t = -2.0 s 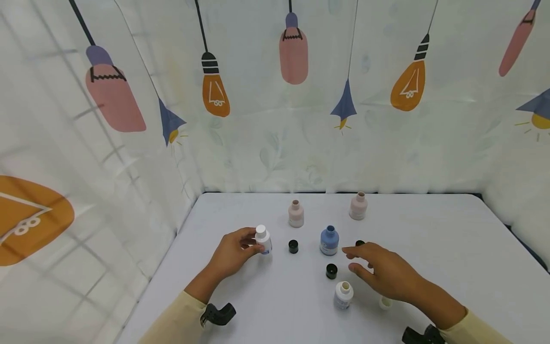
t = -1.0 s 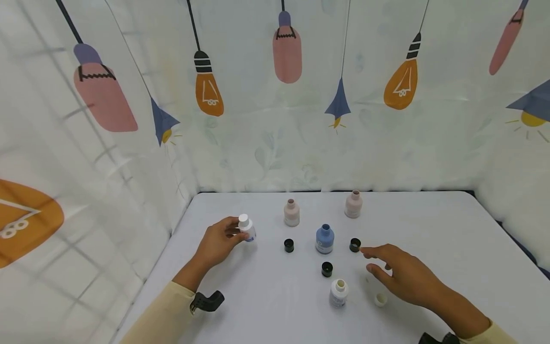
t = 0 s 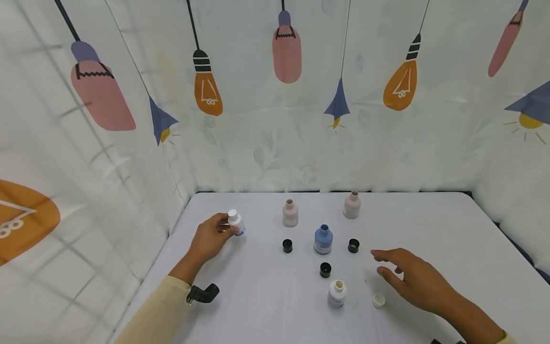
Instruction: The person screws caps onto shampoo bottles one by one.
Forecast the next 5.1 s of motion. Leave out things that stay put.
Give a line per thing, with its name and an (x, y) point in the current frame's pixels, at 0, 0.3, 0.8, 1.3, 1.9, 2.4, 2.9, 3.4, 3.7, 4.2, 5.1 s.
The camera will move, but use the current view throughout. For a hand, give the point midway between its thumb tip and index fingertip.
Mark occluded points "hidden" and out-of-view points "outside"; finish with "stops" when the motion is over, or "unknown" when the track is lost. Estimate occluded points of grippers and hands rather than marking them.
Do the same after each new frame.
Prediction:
left hand: (225, 225) (222, 224) (221, 224) (219, 225) (219, 227) (217, 218) (223, 214) (251, 228) (269, 247) (292, 277) (313, 292)
right hand: (370, 266) (370, 266) (371, 267) (372, 267) (372, 267) (373, 268) (372, 269) (372, 273) (371, 277) (368, 286) (368, 295)

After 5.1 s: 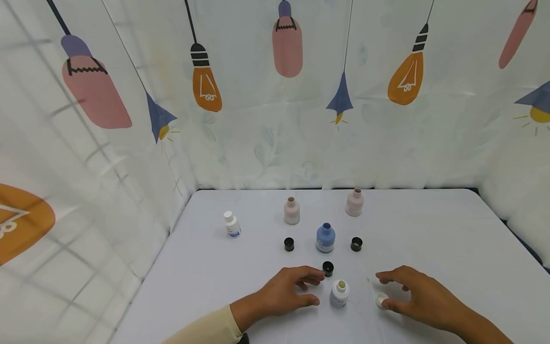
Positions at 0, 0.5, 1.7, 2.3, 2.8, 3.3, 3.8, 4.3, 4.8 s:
small white bottle: (339, 293) (339, 293) (331, 290) (318, 288) stops
white bottle cap: (381, 300) (381, 300) (381, 300) (381, 300) (381, 300) (382, 299) (381, 292) (377, 286) (372, 283)
left hand: (315, 292) (328, 296) (325, 291) (312, 291) stops

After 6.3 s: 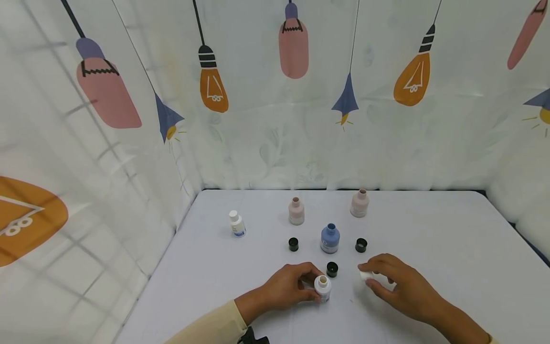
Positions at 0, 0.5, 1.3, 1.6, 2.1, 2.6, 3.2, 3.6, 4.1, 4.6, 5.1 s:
white bottle cap: (365, 275) (357, 276) (353, 276) (348, 276) (340, 275) (333, 275) (327, 276) stops
right hand: (356, 281) (355, 282) (343, 283) (339, 284) (332, 284) (326, 285) (319, 285) stops

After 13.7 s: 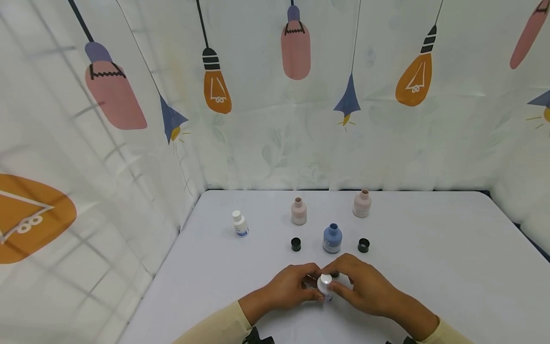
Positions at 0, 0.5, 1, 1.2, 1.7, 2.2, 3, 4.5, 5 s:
small white bottle: (326, 289) (326, 288) (326, 289) (325, 289) (319, 285) (307, 276) (282, 252) (249, 241) (242, 240)
white bottle cap: (327, 279) (326, 279) (326, 279) (326, 278) (319, 277) (306, 267) (280, 242) (246, 233) (238, 231)
left hand: (318, 293) (318, 293) (318, 293) (319, 291) (314, 289) (300, 279) (275, 254) (241, 245) (232, 243)
right hand: (317, 284) (317, 284) (316, 284) (316, 283) (327, 279) (332, 278) stops

